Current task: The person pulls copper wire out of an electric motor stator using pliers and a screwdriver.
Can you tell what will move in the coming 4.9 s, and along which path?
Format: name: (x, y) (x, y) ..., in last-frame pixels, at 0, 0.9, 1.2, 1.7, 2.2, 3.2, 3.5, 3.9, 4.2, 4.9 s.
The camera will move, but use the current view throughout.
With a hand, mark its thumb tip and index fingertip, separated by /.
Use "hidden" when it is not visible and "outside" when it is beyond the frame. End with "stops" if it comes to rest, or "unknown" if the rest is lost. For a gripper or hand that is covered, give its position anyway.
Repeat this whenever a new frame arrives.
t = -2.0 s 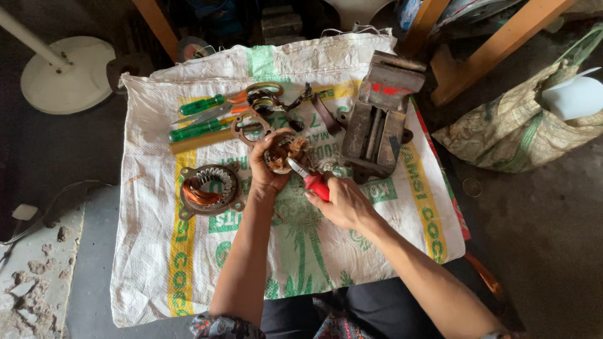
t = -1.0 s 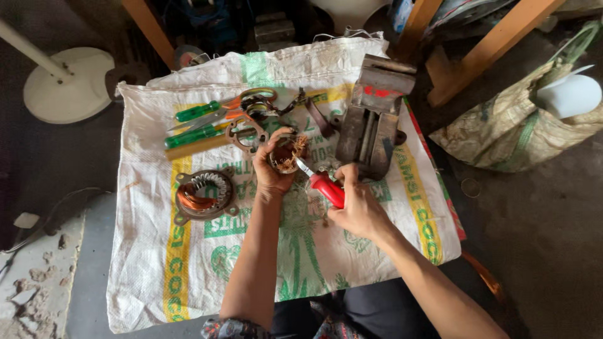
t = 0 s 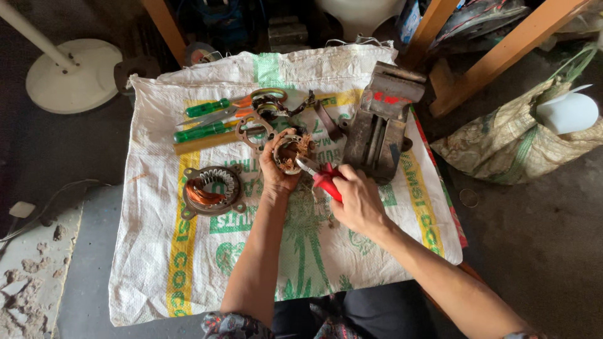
small motor stator with frayed copper wire: (291, 153) (296, 154) (297, 154) (301, 161) (300, 154) (296, 151) (298, 151) (299, 151) (301, 152) (303, 155)
red-handled pliers: (327, 181) (325, 182) (325, 182) (332, 187) (338, 183) (333, 191) (331, 187) (326, 186) (324, 188) (339, 191)
left hand: (275, 136)/(290, 131) (280, 136)/(294, 132) (281, 136)/(296, 132) (288, 143)/(307, 142) (285, 136)/(302, 130) (281, 134)/(299, 128) (282, 135)/(300, 128) (283, 136)/(301, 129) (285, 136)/(301, 130) (290, 140)/(305, 129)
right hand: (337, 197)/(337, 189) (308, 213)/(339, 199) (310, 215)/(333, 200) (327, 216)/(334, 204) (340, 198)/(329, 189) (346, 214)/(347, 202) (342, 215)/(346, 195) (336, 211)/(339, 191) (340, 211)/(339, 192) (353, 216)/(345, 202)

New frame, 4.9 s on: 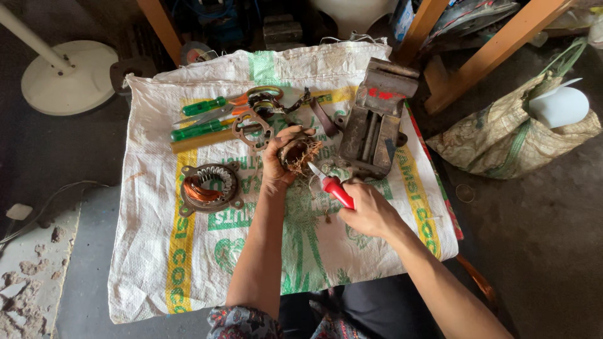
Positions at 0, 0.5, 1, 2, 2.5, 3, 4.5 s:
red-handled pliers: (334, 187) (329, 185) (330, 185) (326, 187) (325, 187) (322, 181) (322, 183)
right hand: (348, 213)/(340, 199) (342, 210)/(343, 200) (340, 206)/(344, 199) (336, 205)/(339, 206) (337, 208)/(338, 195) (326, 204)/(333, 188) (330, 198)/(332, 190)

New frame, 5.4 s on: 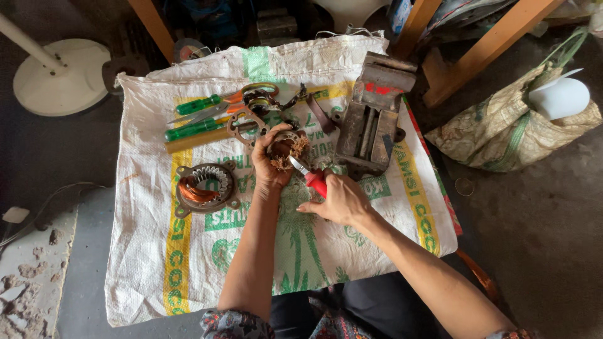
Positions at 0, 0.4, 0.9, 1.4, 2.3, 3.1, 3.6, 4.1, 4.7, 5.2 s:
right hand: (298, 210)/(316, 181) (312, 204)/(333, 199) (335, 201)/(336, 170) (341, 205)/(339, 189) (323, 201)/(317, 195) (311, 208)/(335, 199) (324, 206)/(329, 199) (329, 195)/(329, 172) (322, 190)/(328, 194) (311, 186)/(329, 164)

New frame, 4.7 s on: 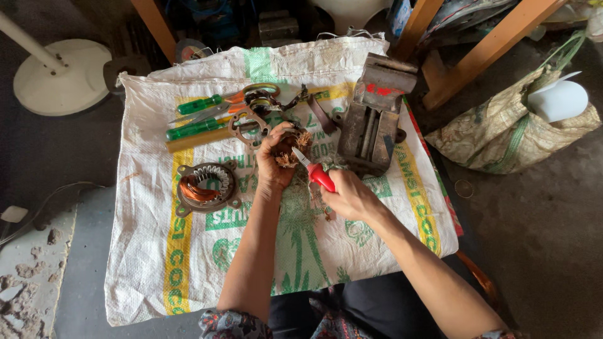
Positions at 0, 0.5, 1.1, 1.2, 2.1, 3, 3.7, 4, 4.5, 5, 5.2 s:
left hand: (276, 135)/(289, 124) (277, 136)/(289, 124) (265, 130)/(288, 125) (263, 135)/(290, 129) (274, 134)/(287, 127) (275, 145)/(292, 135) (274, 139)/(291, 129) (278, 136)/(290, 126) (283, 137)/(293, 129) (279, 137)/(289, 129) (277, 139)/(289, 129)
right hand: (324, 191)/(330, 195) (313, 187)/(331, 166) (306, 198)/(334, 199) (308, 199)/(337, 195) (310, 200)/(337, 194) (317, 208)/(324, 201) (317, 204)/(317, 195) (331, 197)/(339, 167) (328, 191)/(335, 186) (300, 204)/(327, 185) (304, 200)/(320, 183)

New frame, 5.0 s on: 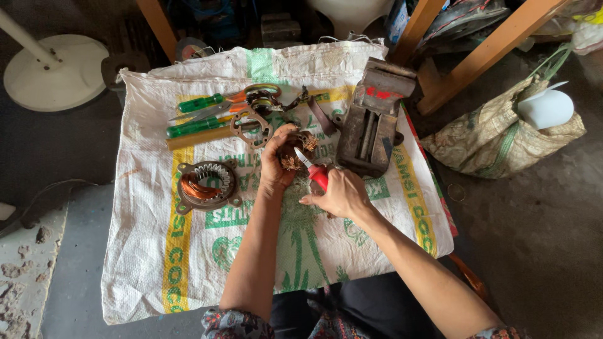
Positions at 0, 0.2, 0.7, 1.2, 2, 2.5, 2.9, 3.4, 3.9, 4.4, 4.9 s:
red-handled pliers: (318, 175) (318, 179) (325, 189) (322, 188) (317, 177) (315, 174) (318, 180) (323, 190) (324, 181) (334, 181) (331, 192)
left hand: (283, 136)/(293, 127) (280, 137)/(293, 128) (286, 136)/(298, 129) (285, 133)/(298, 124) (271, 133)/(282, 127) (270, 137)/(277, 128) (271, 139)/(285, 130) (287, 141)/(303, 133) (281, 131)/(298, 124) (279, 127)/(295, 126) (277, 135)/(292, 122)
right hand: (302, 202)/(328, 184) (305, 198)/(321, 182) (320, 197)/(317, 203) (312, 202)/(312, 193) (327, 189)/(335, 170) (325, 188)/(334, 171) (331, 198)/(332, 177) (322, 201)/(315, 208) (330, 184)/(315, 203) (334, 189)/(318, 182) (329, 208)/(338, 207)

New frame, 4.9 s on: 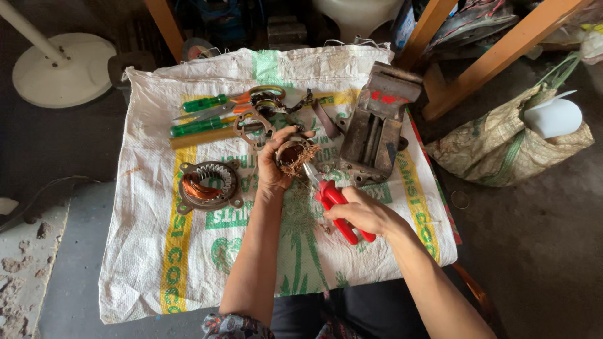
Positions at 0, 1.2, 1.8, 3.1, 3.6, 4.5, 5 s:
red-handled pliers: (333, 199) (336, 187) (324, 182) (332, 185) (324, 181) stops
left hand: (279, 140)/(295, 127) (289, 138)/(305, 137) (277, 140)/(288, 127) (279, 143)/(296, 127) (278, 141)/(293, 126) (288, 146)/(302, 131) (284, 146)/(297, 132)
right hand: (329, 215)/(339, 214) (330, 198)/(347, 196) (322, 197)/(335, 189) (345, 207)/(347, 197) (338, 204)/(341, 191) (326, 191)/(340, 178) (312, 204)/(335, 190)

